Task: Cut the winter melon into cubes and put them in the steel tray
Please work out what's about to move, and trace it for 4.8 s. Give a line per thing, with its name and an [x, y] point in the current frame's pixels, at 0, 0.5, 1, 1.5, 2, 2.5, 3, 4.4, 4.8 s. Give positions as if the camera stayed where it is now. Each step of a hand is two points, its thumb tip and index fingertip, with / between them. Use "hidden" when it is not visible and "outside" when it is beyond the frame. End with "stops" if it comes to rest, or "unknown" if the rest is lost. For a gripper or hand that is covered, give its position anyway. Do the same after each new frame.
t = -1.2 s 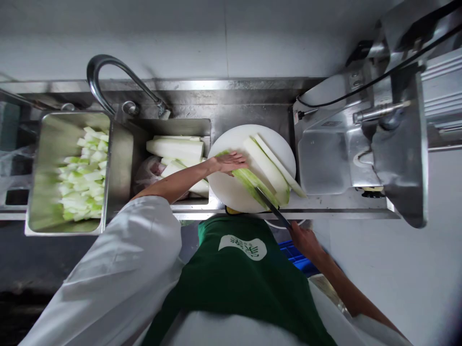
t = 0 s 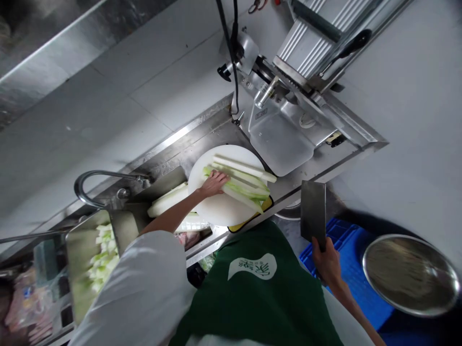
steel cleaver: [313, 214] [312, 206] [316, 212] [321, 219] [320, 227] [320, 252] [315, 237] [254, 186] [259, 169]
long pale winter melon strip: [245, 167] [245, 167] [248, 169] [249, 169] [248, 163] [240, 176] [234, 189] [219, 204] [219, 194]
green-edged winter melon strip: [240, 177] [241, 179] [241, 177] [241, 179] [241, 179] [241, 179] [239, 174] [221, 188] [217, 187]
green-edged winter melon strip: [235, 190] [237, 191] [237, 191] [237, 191] [237, 191] [237, 191] [232, 195] [218, 211] [223, 200]
left hand: [224, 192]/[230, 177] [228, 189]/[231, 174] [244, 168]/[243, 162] [242, 171]/[244, 165] [245, 167]/[249, 161] [227, 178]/[233, 173] [227, 204]/[240, 182] [228, 215]/[230, 200] [231, 203]/[228, 185]
right hand: [313, 239]/[316, 244] [311, 230]/[315, 233] [313, 235]/[315, 238] [316, 243]/[317, 245] [316, 251]/[317, 254] [312, 276]/[312, 277] [310, 261]/[311, 263] [263, 210]/[263, 206] [265, 189]/[268, 185]

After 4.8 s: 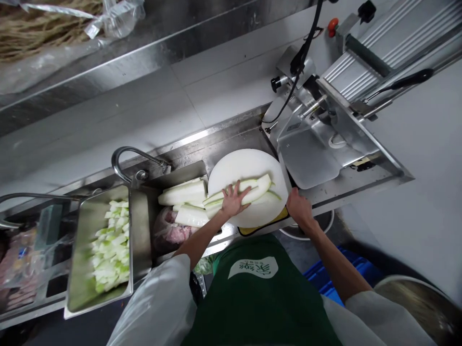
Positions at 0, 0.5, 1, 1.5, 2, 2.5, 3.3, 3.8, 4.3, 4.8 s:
steel cleaver: [285, 177] [280, 186] [283, 186] [282, 188] [276, 183] [280, 184] [283, 189] [284, 191] [284, 190] [282, 185]
long pale winter melon strip: [240, 193] [241, 208] [245, 214] [244, 201] [243, 206] [243, 208] [247, 210] [247, 216] [247, 215] [246, 197]
green-edged winter melon strip: [237, 187] [238, 187] [238, 186] [238, 186] [238, 186] [238, 186] [238, 186] [238, 186] [238, 186] [237, 177]
green-edged winter melon strip: [244, 200] [241, 198] [239, 203] [240, 195] [239, 195] [239, 195] [244, 199] [245, 201] [244, 202] [243, 187]
left hand: [250, 205]/[250, 186] [246, 219]/[254, 202] [248, 224]/[251, 205] [249, 205]/[251, 188] [244, 209]/[254, 201] [248, 211]/[255, 201] [240, 201]/[242, 194] [245, 221]/[251, 211] [247, 225]/[250, 205] [244, 205]/[242, 185]
right hand: [290, 197]/[292, 194] [284, 215]/[282, 213] [289, 206]/[290, 207] [286, 209]/[286, 209] [282, 203]/[282, 202] [288, 202]/[289, 204] [287, 210]/[288, 211] stops

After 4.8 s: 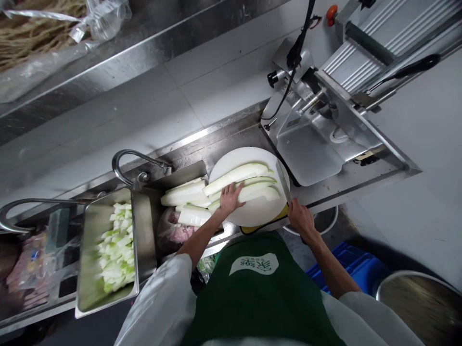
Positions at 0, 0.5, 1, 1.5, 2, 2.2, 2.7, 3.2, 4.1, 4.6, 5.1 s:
tapered winter melon strip: hidden hidden [239, 180] [238, 177] [236, 178] [236, 184] [233, 181] [232, 182] [187, 223] [222, 222] [193, 220]
left hand: [245, 204]/[243, 185] [238, 180]/[237, 172] [251, 206]/[249, 184] [251, 215]/[254, 205] [248, 180]/[245, 173] [249, 196]/[248, 172] [247, 185]/[244, 171] [242, 183]/[240, 173] [183, 217]/[182, 215] [202, 228]/[207, 226] [201, 214]/[207, 213]

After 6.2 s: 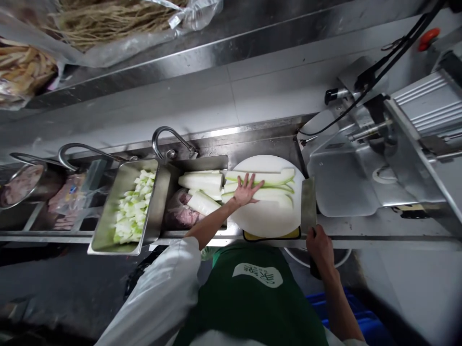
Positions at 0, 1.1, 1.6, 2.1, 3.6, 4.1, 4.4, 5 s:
steel cleaver: [309, 207] [290, 222] [281, 222] [272, 229] [264, 228] [264, 236] [263, 232] [259, 228]
tapered winter melon strip: hidden [247, 211] [241, 220] [237, 222] [239, 223] stops
left hand: [257, 203]/[263, 181] [224, 221]/[222, 214] [218, 231]/[217, 225] [217, 233]/[214, 230] [229, 235]/[226, 233] [230, 239]/[227, 237] [232, 239]/[228, 237] [236, 237]/[231, 235]
right hand: [309, 229]/[308, 232] [300, 257]/[300, 259] [291, 253]/[291, 258] [285, 257]/[287, 262] [278, 253]/[280, 257] [277, 259]/[279, 263] [278, 254]/[281, 259] [275, 252]/[278, 256]

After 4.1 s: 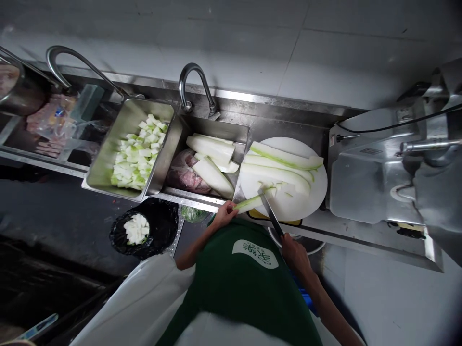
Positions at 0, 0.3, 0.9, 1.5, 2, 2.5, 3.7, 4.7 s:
steel cleaver: [272, 216] [273, 213] [269, 209] [271, 209] [266, 200] [262, 204] [260, 201] [294, 207]
handful of winter melon cubes: [279, 190] [279, 190] [279, 190] [279, 190] [279, 190] [279, 190] [279, 190] [267, 189]
left hand: [240, 211]/[236, 208] [241, 212]/[236, 208] [246, 211]/[241, 208] [250, 206]/[244, 204] [251, 205]/[245, 204] [251, 202]/[246, 202] [249, 200]/[247, 202] [266, 192]/[271, 182]
right hand: [282, 239]/[281, 243] [284, 235]/[284, 240] [281, 233]/[281, 237] [288, 237]/[287, 241] [279, 224]/[281, 229] [275, 224]/[277, 228] [275, 222]/[276, 226] [301, 237]/[309, 231]

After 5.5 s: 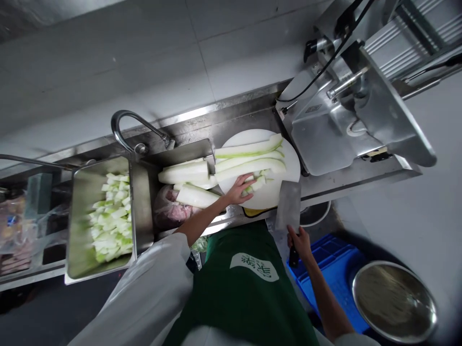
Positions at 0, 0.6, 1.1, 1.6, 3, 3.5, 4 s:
steel cleaver: [289, 209] [253, 203] [195, 209] [133, 225] [297, 207] [280, 201] [202, 213]
handful of winter melon cubes: [256, 182] [257, 185] [171, 192] [98, 244] hidden hidden hidden
few small winter melon bits: hidden hidden [266, 181] [266, 181] [265, 180] [272, 191] [184, 203]
left hand: [254, 195]/[258, 181] [261, 201]/[264, 191] [183, 201]/[177, 190] [94, 234]/[94, 232] [273, 186]/[270, 171] [278, 199]/[276, 184] [188, 197]/[190, 193]
right hand: [288, 224]/[292, 232] [247, 218]/[251, 224] [198, 224]/[204, 228] [152, 235]/[157, 236] [298, 225]/[299, 232] [281, 219]/[285, 227] [208, 224]/[213, 226]

